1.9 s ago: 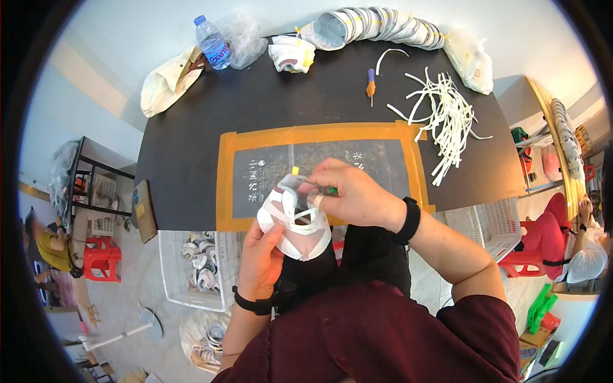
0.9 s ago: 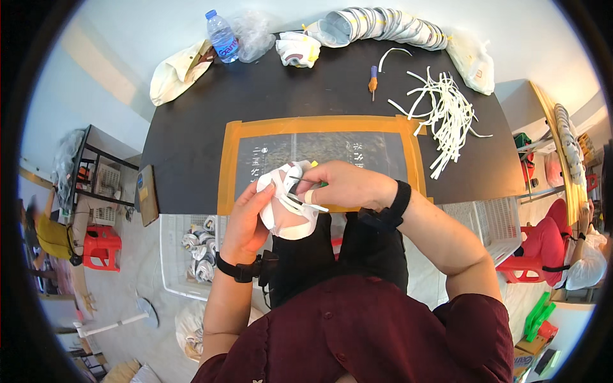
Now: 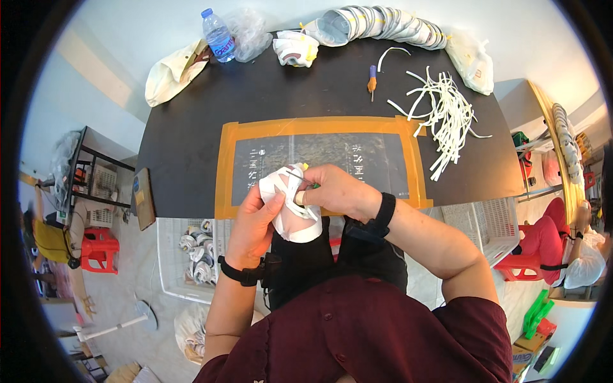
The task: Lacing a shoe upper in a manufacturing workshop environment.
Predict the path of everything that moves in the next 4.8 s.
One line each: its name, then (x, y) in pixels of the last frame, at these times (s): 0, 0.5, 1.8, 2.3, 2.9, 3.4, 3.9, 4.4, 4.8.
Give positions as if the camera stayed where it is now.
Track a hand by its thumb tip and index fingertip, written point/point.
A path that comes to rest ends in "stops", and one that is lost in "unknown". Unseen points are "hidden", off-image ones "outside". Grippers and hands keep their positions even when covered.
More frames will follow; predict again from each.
white and pink shoe upper: (291, 204) (292, 204) (279, 172) (284, 172) (288, 177) (292, 178) (291, 181) (292, 181) (284, 177)
green-handled lacing hook: (306, 182) (306, 186) (323, 184) (318, 192) hidden hidden hidden hidden (322, 201)
white shoelace: (297, 206) (297, 207) (292, 172) (291, 177) (297, 183) (302, 181) (299, 184) (301, 184) (293, 181)
left hand: (280, 194)/(281, 177) (282, 196)/(282, 178) (261, 204)/(271, 190) (284, 203)/(284, 193) (291, 204)/(293, 190) (298, 203)/(297, 188) (299, 206)/(295, 187) (300, 203)/(297, 189) (295, 198)/(289, 180)
right hand: (296, 200)/(295, 198) (298, 199)/(292, 193) (301, 184)/(297, 176) (297, 194)/(297, 184) (303, 185)/(300, 184) (310, 191)/(308, 188) (315, 190)/(314, 187) (315, 188)/(314, 187) (331, 199)/(329, 193)

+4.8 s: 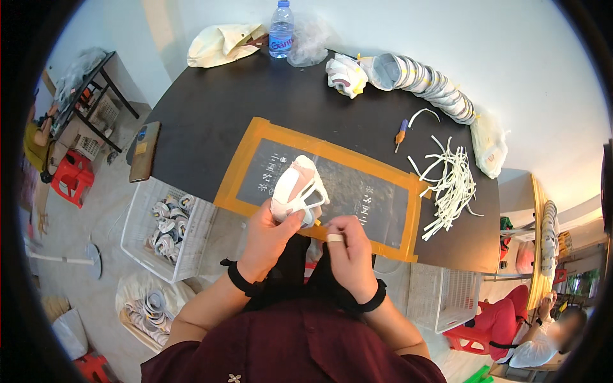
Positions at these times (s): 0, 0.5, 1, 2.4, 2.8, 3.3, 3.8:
white and pink shoe upper: (298, 191) (301, 193) (303, 190) (297, 206) (291, 214) stops
green-handled lacing hook: (325, 226) (315, 221) hidden (342, 228) (321, 234) (319, 231) (320, 240)
white shoelace: (306, 198) (307, 201) (304, 196) (305, 205) (296, 212) stops
left hand: (302, 214)/(301, 196) (303, 217)/(302, 202) (297, 212)/(296, 204) (288, 214)/(292, 202) (292, 225)/(295, 214) (291, 221)/(295, 213) (280, 213)/(285, 206)
right hand: (334, 227)/(333, 221) (319, 229)/(319, 223) (316, 218)/(317, 210) (324, 225)/(323, 216) (312, 234)/(306, 217) (313, 231)/(310, 222) (315, 245)/(311, 234)

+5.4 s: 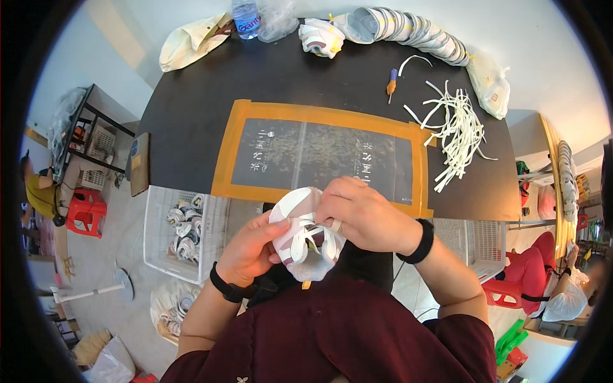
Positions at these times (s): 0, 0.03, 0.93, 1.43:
white and pink shoe upper: (306, 235) (307, 235) (302, 247) (301, 230)
green-handled lacing hook: hidden hidden (362, 217) (347, 208)
white shoelace: (308, 233) (309, 233) (301, 244) (311, 231)
right hand: (333, 222)/(326, 218) (332, 223)/(325, 219) (375, 209)/(367, 213) (318, 213)/(320, 194)

